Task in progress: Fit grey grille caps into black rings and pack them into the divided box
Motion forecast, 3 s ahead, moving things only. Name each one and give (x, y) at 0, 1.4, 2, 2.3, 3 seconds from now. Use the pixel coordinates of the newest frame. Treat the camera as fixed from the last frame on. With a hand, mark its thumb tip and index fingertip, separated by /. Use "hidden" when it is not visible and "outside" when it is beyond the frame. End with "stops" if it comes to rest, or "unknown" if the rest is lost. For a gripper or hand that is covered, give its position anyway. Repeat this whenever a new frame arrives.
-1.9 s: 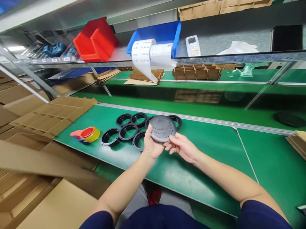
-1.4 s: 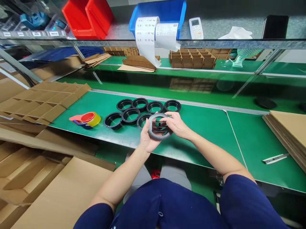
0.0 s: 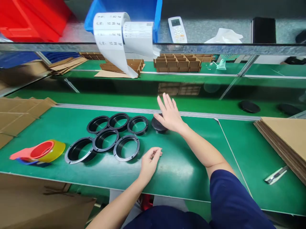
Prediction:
grey round grille cap: (249, 107) (153, 138) (128, 174) (115, 182) (127, 144)
left hand: (161, 149)/(162, 150) (138, 130)/(149, 123) (100, 164)/(126, 151) (85, 168)/(118, 154) (98, 170)/(116, 170)
right hand: (152, 119)/(155, 104) (160, 160)/(150, 156) (126, 172)/(124, 165) (123, 166)/(117, 160) (123, 167)/(124, 137)

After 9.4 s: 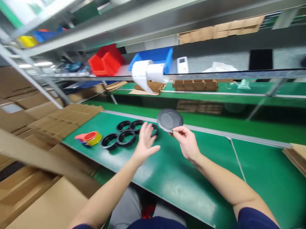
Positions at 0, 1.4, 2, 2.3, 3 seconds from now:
grey round grille cap: (170, 120) (133, 164) (147, 128) (149, 136) (155, 145)
black plastic ring: (153, 130) (153, 130) (149, 131) (152, 139) (162, 149)
left hand: (161, 143)/(152, 122) (124, 148)/(143, 152) (127, 147)/(138, 151) (117, 161)/(127, 166) (153, 158)/(148, 138)
right hand: (173, 132)/(173, 131) (132, 177)/(133, 160) (142, 139)/(147, 123) (143, 140)/(150, 128) (155, 143)/(161, 138)

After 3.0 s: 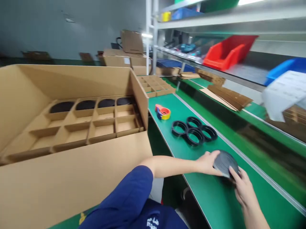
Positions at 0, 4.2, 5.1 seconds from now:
left hand: (223, 177)/(220, 150) outside unknown

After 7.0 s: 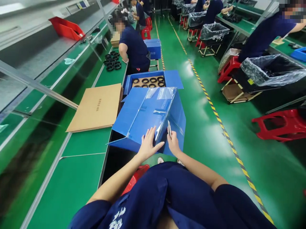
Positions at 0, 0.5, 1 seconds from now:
silver utility knife: (169, 129) (169, 121) (169, 122)
blue corrugated plastic box: (149, 119) (153, 120) (158, 120)
left hand: (159, 141)/(154, 128) (155, 141)/(153, 131) (154, 143)/(151, 133)
right hand: (169, 135)/(169, 132) (172, 125)/(170, 120) (172, 125)/(169, 123)

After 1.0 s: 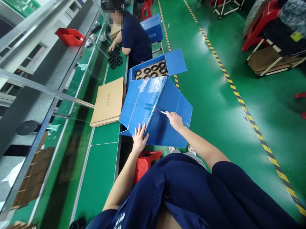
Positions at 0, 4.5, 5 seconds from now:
silver utility knife: (164, 113) (189, 132) (188, 138)
right hand: (167, 116)/(165, 113) (190, 131)/(187, 133) (189, 138)/(185, 140)

